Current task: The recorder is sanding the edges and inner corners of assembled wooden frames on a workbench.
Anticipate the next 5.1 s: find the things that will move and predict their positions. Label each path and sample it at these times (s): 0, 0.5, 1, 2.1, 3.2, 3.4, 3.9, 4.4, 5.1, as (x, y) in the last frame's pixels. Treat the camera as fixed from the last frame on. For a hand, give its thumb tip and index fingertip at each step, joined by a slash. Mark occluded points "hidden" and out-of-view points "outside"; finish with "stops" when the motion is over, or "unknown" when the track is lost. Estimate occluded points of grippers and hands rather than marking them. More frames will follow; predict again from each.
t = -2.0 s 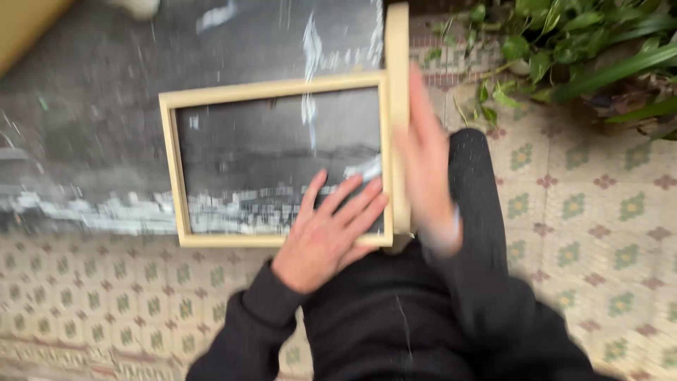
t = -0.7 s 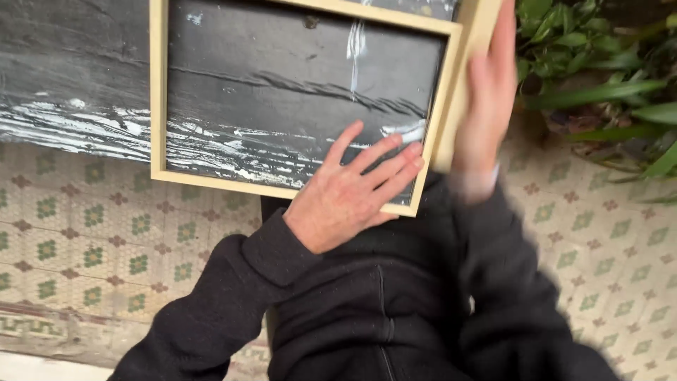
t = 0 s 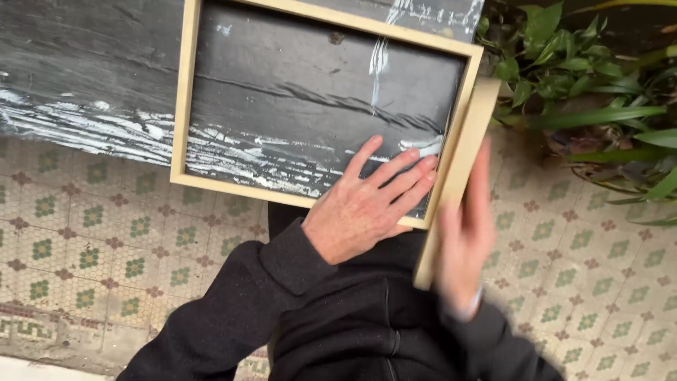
light wooden rectangular frame: (323, 108) (318, 110) (321, 112) (349, 104) (413, 135) (386, 82) (379, 72) (406, 78) (401, 79)
wooden sanding block: (458, 182) (483, 85) (488, 36) (517, 217) (530, 219) (505, 212) (455, 220) (441, 227) (449, 198)
left hand: (408, 232)/(430, 169) (409, 234)/(435, 172) (404, 236)/(428, 176) (427, 155)/(442, 132) (333, 71)/(329, 54) (296, 67)/(286, 56) (291, 64)/(280, 58) (382, 167)/(384, 108) (403, 229)/(439, 181)
right hand: (449, 192)/(486, 143) (470, 113)/(504, 64) (490, 48)/(510, 9) (526, 221)/(540, 190) (539, 226)/(548, 189) (522, 223)/(537, 179) (468, 232)/(480, 188) (438, 240)/(460, 195) (450, 212)/(467, 168)

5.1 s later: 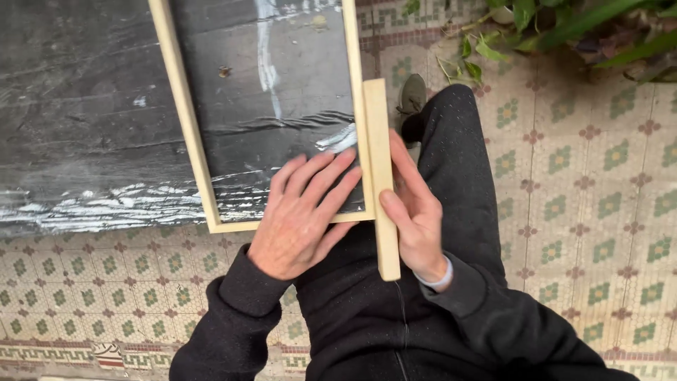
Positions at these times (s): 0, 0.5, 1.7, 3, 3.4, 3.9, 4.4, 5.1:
light wooden rectangular frame: (273, 90) (265, 106) (265, 101) (261, 89) (261, 89) (262, 89) (275, 107) (281, 115)
wooden sanding block: (381, 180) (382, 223) (358, 65) outside outside outside outside outside
left hand: (350, 224)/(358, 169) (366, 224)/(356, 160) (352, 234)/(350, 170) (343, 230)/(343, 183) (350, 230)/(338, 186) (347, 238)/(340, 187) (362, 237)/(365, 174) (364, 236)/(363, 171)
right hand: (385, 195)/(393, 142) (377, 221)/(394, 161) (350, 66)/(367, 5) outside outside outside outside outside

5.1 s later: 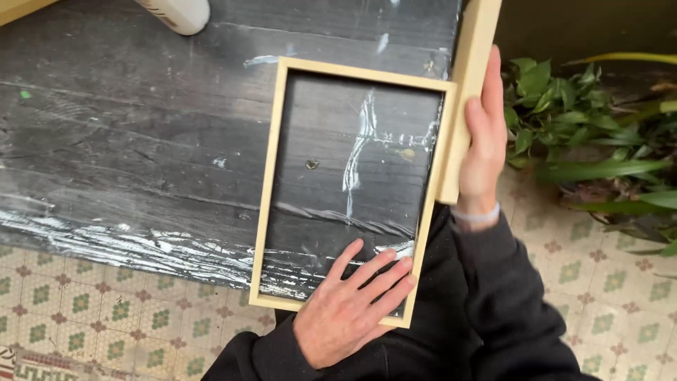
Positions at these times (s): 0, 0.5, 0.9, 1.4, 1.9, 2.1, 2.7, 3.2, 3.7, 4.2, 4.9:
wooden sanding block: (468, 90) (480, 113) (426, 273) (444, 222) (418, 320) (441, 242) (437, 247) (426, 310) (425, 303) (429, 289) (428, 283)
left hand: (391, 328)/(413, 274) (391, 320)/(415, 272) (384, 318)/(409, 262) (387, 324)/(413, 266) (391, 322)/(413, 267) (392, 322)/(414, 264) (397, 317)/(416, 259) (395, 318)/(416, 265) (396, 319)/(415, 264) (393, 323)/(412, 268) (396, 310)/(410, 257)
right hand: (471, 123)/(494, 65) (476, 128)/(498, 75) (429, 283)/(450, 233) (439, 250)/(465, 199) (422, 309)/(447, 261) (429, 270)/(457, 223) (427, 278)/(453, 232) (422, 300)/(451, 256) (424, 291)/(452, 244) (423, 278)/(456, 231) (419, 304)/(436, 271)

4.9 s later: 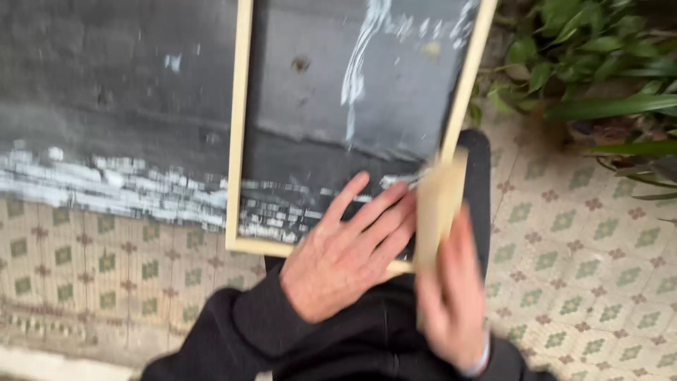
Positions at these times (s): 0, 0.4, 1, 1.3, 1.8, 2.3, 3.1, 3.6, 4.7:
light wooden rectangular frame: (349, 122) (351, 94) (349, 108) (349, 100) (362, 93) (355, 122) (357, 134) (358, 109) (469, 77)
wooden sanding block: (439, 233) (431, 259) (483, 130) (436, 230) (460, 195) (457, 174) outside (529, 173) (557, 203)
left hand: (401, 266)/(418, 203) (396, 273)/(411, 210) (386, 281)/(411, 212) (394, 267)/(417, 196) (391, 274)/(419, 216) (389, 261)/(407, 238) (387, 274)/(401, 240) (397, 276)/(404, 262) (402, 284)/(427, 245)
right hand: (428, 258)/(449, 217) (430, 256)/(453, 198) (508, 128)/(514, 65) (439, 217)/(465, 169) (457, 197)/(485, 153) (454, 189)/(485, 135) outside (529, 172)/(548, 142) (552, 206)/(578, 172)

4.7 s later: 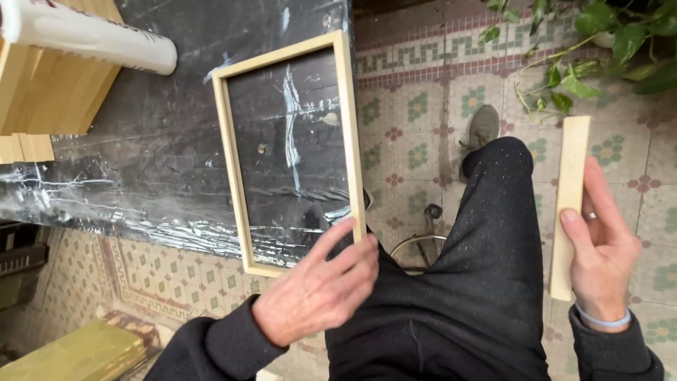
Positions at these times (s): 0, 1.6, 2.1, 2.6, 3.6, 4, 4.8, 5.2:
light wooden rectangular frame: (291, 159) outside outside outside outside outside hidden hidden
wooden sanding block: (569, 207) hidden (327, 211) (327, 211) (327, 211) (327, 211) (363, 175) (256, 164)
light wooden rectangular frame: hidden outside outside outside outside outside (155, 240) (171, 276)
left hand: (356, 297)/(372, 265) (16, 294)/(14, 288) (61, 228)/(63, 222) (72, 214)/(73, 211) (66, 196)/(30, 165) (133, 142)/(119, 120) (235, 286)/(232, 260) (263, 288)/(260, 277)

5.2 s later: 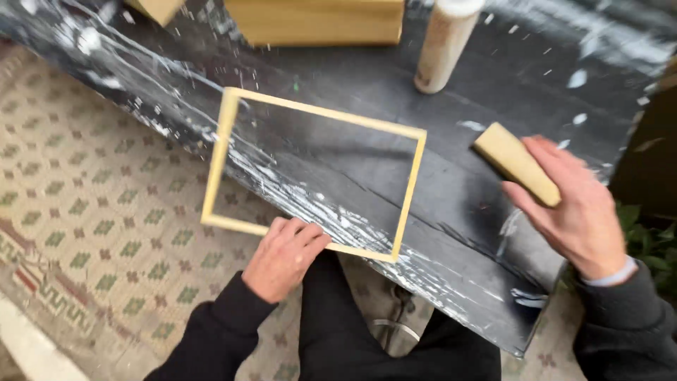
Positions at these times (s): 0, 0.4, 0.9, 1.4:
wooden sanding block: (520, 167) (547, 205) stops
light wooden rectangular frame: (315, 175) (349, 193) stops
white glue bottle with brown nozzle: (446, 42) (463, 22) (461, 79) (466, 62)
left hand: (312, 255)/(323, 243) (310, 249)/(326, 239) (325, 237)/(335, 207) (492, 70)/(467, 1)
right hand: (508, 190)/(523, 144) outside outside (558, 119)/(525, 118)

